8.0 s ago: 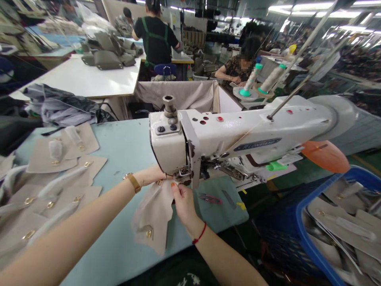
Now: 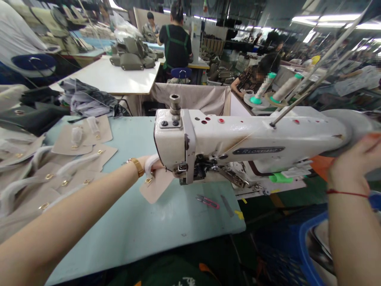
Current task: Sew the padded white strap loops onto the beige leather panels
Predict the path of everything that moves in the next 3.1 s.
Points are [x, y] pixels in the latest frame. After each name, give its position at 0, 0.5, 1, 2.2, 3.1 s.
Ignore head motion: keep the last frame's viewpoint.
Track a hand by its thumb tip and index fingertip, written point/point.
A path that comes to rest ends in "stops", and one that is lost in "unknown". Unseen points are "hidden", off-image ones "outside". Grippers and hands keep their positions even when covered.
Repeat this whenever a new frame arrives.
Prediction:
beige leather panel with white strap loop: hidden hidden [160, 186] [169, 189] [169, 187]
right hand: [362, 135]/[354, 138] [371, 110]/[359, 126] [366, 136]/[373, 129] [178, 184]/[179, 194] [187, 184]/[181, 186]

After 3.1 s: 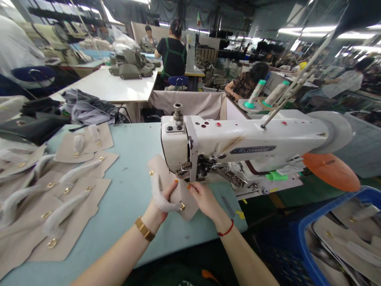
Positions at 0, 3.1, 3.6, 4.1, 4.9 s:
beige leather panel with white strap loop: [171, 189] [166, 186] [168, 187] [166, 184] [162, 177]
left hand: [179, 181]/[174, 173] [177, 195]/[174, 190] [175, 194]/[178, 196] [176, 193]/[177, 190] unknown
right hand: [189, 186]/[183, 188] [180, 195]/[179, 206] [182, 194]/[179, 208] [182, 191]/[178, 203] [183, 211]/[180, 216]

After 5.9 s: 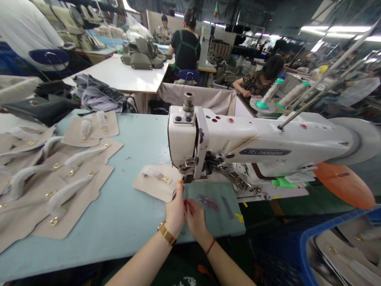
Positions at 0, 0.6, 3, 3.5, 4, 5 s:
beige leather panel with white strap loop: [158, 182] [155, 180] [163, 174] [155, 178] [147, 179] [148, 179]
left hand: [180, 187]/[181, 185] [171, 187]/[178, 171] [184, 165]/[182, 169] [173, 194]/[177, 192] unknown
right hand: [187, 203]/[182, 205] [180, 178]/[180, 190] [182, 172]/[176, 183] [182, 174]/[177, 183] [184, 180]/[178, 189] [186, 206]/[183, 217]

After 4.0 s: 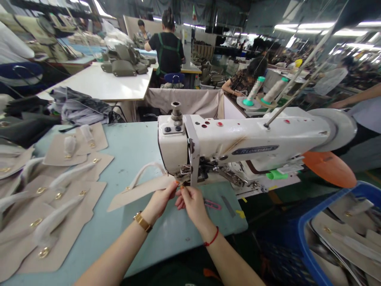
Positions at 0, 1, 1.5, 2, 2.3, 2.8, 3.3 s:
beige leather panel with white strap loop: [143, 191] [144, 191] [144, 201] [152, 205] [158, 208] [155, 223] [175, 231]
right hand: [181, 186]/[176, 196] [187, 212]/[184, 223] [187, 212]/[184, 222] [191, 208]/[186, 215] [181, 189]/[174, 192] [174, 186]/[173, 197] [178, 188]/[182, 198]

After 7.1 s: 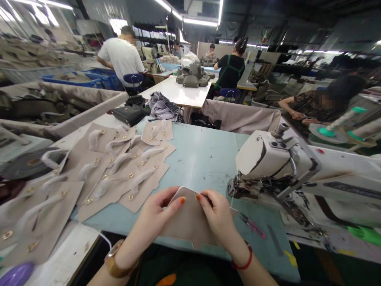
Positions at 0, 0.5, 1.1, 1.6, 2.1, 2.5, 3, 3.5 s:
beige leather panel with white strap loop: [189, 218] [194, 220] [196, 219] [199, 213] [204, 217] [203, 220] stops
pink thread snips: [252, 225] [252, 225] [252, 225] [249, 223] [251, 220] [220, 205] [213, 206] [214, 208]
left hand: [181, 197]/[185, 191] [185, 188]/[193, 191] [189, 194]/[195, 192] [191, 196]/[196, 190] [198, 205]/[205, 201] [201, 211]/[209, 205] [201, 210]/[209, 207] [202, 212]/[210, 209]
right hand: [199, 195]/[197, 201] [205, 197]/[202, 202] [208, 196]/[204, 200] [249, 224]/[251, 218] [259, 221]/[251, 217] [220, 214]/[215, 205] [216, 215]/[209, 205] [219, 212]/[211, 209]

